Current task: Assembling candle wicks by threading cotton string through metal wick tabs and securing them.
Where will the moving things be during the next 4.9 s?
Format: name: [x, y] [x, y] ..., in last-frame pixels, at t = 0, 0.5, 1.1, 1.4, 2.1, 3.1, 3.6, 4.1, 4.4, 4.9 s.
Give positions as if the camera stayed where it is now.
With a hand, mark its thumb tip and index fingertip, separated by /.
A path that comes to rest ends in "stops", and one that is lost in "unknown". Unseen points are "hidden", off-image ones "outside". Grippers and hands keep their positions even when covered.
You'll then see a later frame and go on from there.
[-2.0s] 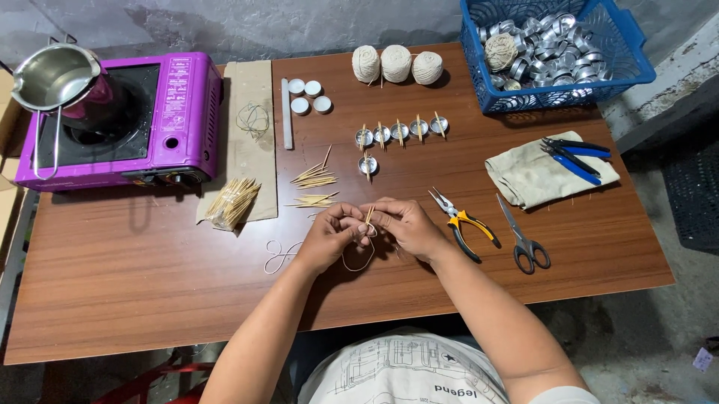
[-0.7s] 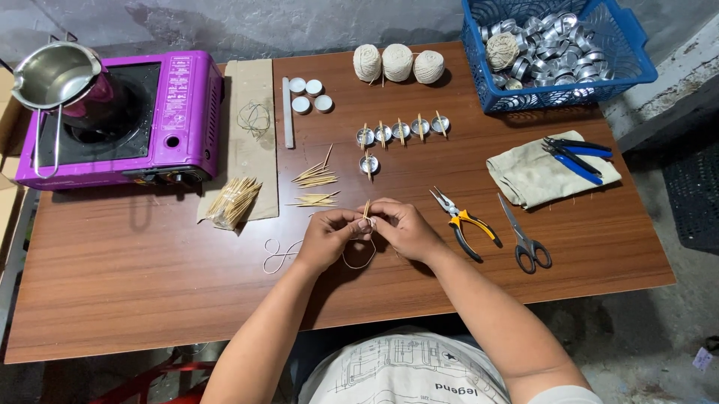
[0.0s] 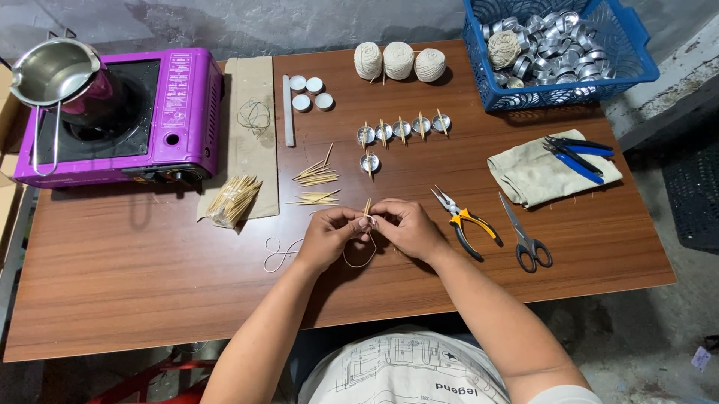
pair of wooden toothpicks: [367, 212] [370, 213] [370, 214] [370, 214] [372, 218] [368, 214] [370, 214] [371, 215] [359, 217] [368, 229]
thin coiled wire: hidden hidden hidden hidden hidden [409, 247] [409, 247] [422, 232] [395, 236] [391, 238]
left hand: [368, 219]/[368, 216] [369, 222]/[371, 219] [368, 222]/[370, 218] [369, 222]/[371, 219] [369, 224]/[372, 221] [369, 223]/[372, 220] [369, 223]/[372, 220] [369, 225]/[372, 222] [365, 223]/[365, 224] [370, 237]/[370, 239]
right hand: [372, 221]/[365, 216] [378, 218]/[370, 218] [381, 219]/[373, 219] [381, 218]/[373, 218] [370, 213]/[368, 216] [440, 216]/[435, 202] [421, 231]/[416, 227] [427, 220]/[424, 221] [416, 226]/[410, 227] [403, 230]/[400, 234]

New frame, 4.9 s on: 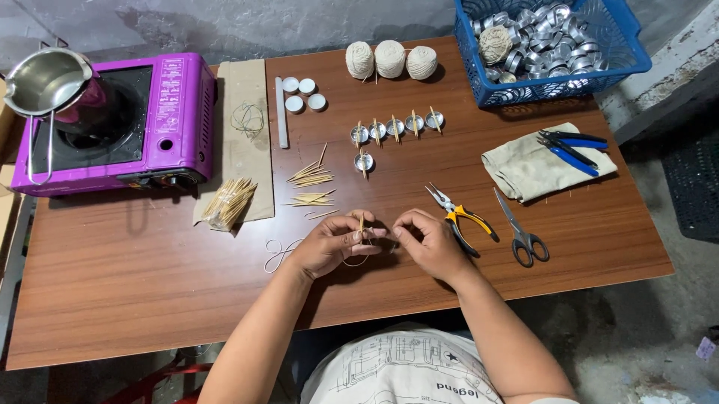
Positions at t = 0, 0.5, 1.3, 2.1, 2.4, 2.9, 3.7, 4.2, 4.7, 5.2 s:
pair of wooden toothpicks: [362, 227] [357, 226] [365, 229] [382, 230] [384, 236] [384, 242] [386, 247] [385, 238] [386, 242] [384, 248]
length of white cotton string: [353, 264] [355, 263] [355, 264] [299, 243] stops
thin coiled wire: [385, 236] [380, 228] [390, 238] [391, 246] [390, 252] [391, 256] [397, 265] [393, 257] [390, 266] [387, 264]
left hand: [364, 235]/[364, 237] [361, 231]/[361, 233] [367, 236]/[369, 238] [380, 236]/[382, 236] [382, 240]/[385, 238] [384, 245]/[385, 246] [384, 253]/[385, 253] [381, 245]/[381, 247] [386, 248]/[385, 249] [384, 252]/[382, 255]
right hand: [397, 227]/[395, 231] [390, 226]/[387, 225] [403, 218]/[399, 217] [396, 226]/[395, 224] [389, 229]/[385, 227] [389, 236]/[381, 235] [393, 247]/[386, 242] [395, 237]/[390, 232] [395, 243]/[383, 235] [390, 244]/[381, 242]

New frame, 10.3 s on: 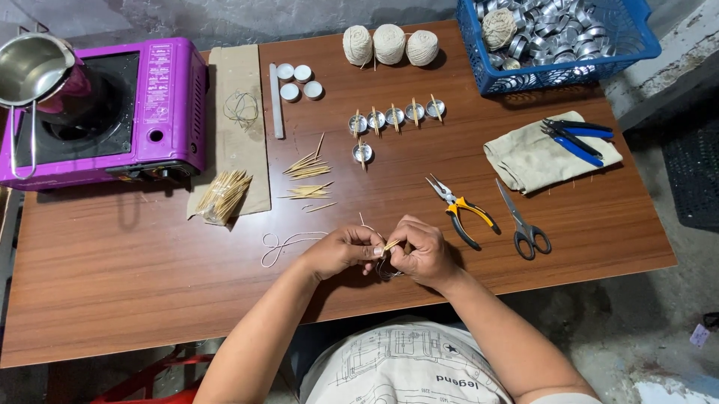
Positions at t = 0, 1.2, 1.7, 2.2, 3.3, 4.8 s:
pair of wooden toothpicks: [390, 246] [388, 247] [391, 246] [379, 246] [384, 239] [372, 220]
length of white cotton string: [298, 239] [299, 239] [298, 239] [297, 241] [382, 210] [369, 240]
thin coiled wire: [389, 267] [387, 265] [386, 261] hidden hidden [388, 218]
left hand: [384, 253]/[382, 256] [382, 251]/[378, 256] [381, 245]/[379, 247] [375, 234]/[375, 225] [386, 238]/[380, 230] [374, 230]/[372, 227]
right hand: [388, 245]/[388, 248] [387, 247]/[386, 250] [392, 244]/[391, 249] [383, 244]/[385, 250] [394, 230]/[395, 239] [472, 236]/[477, 207]

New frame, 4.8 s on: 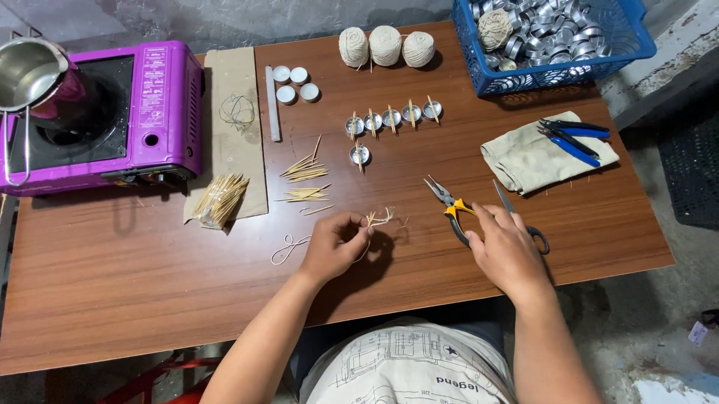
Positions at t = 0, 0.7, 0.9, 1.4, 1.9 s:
thin coiled wire: [385, 219] [385, 235] stops
gray-handled scissors: [520, 222] [520, 222] [519, 225] [527, 225] [472, 231]
right hand: [470, 235]/[474, 206] [497, 220]/[504, 199] [523, 240]/[530, 215] [529, 248]/[532, 223] [464, 256]/[458, 241]

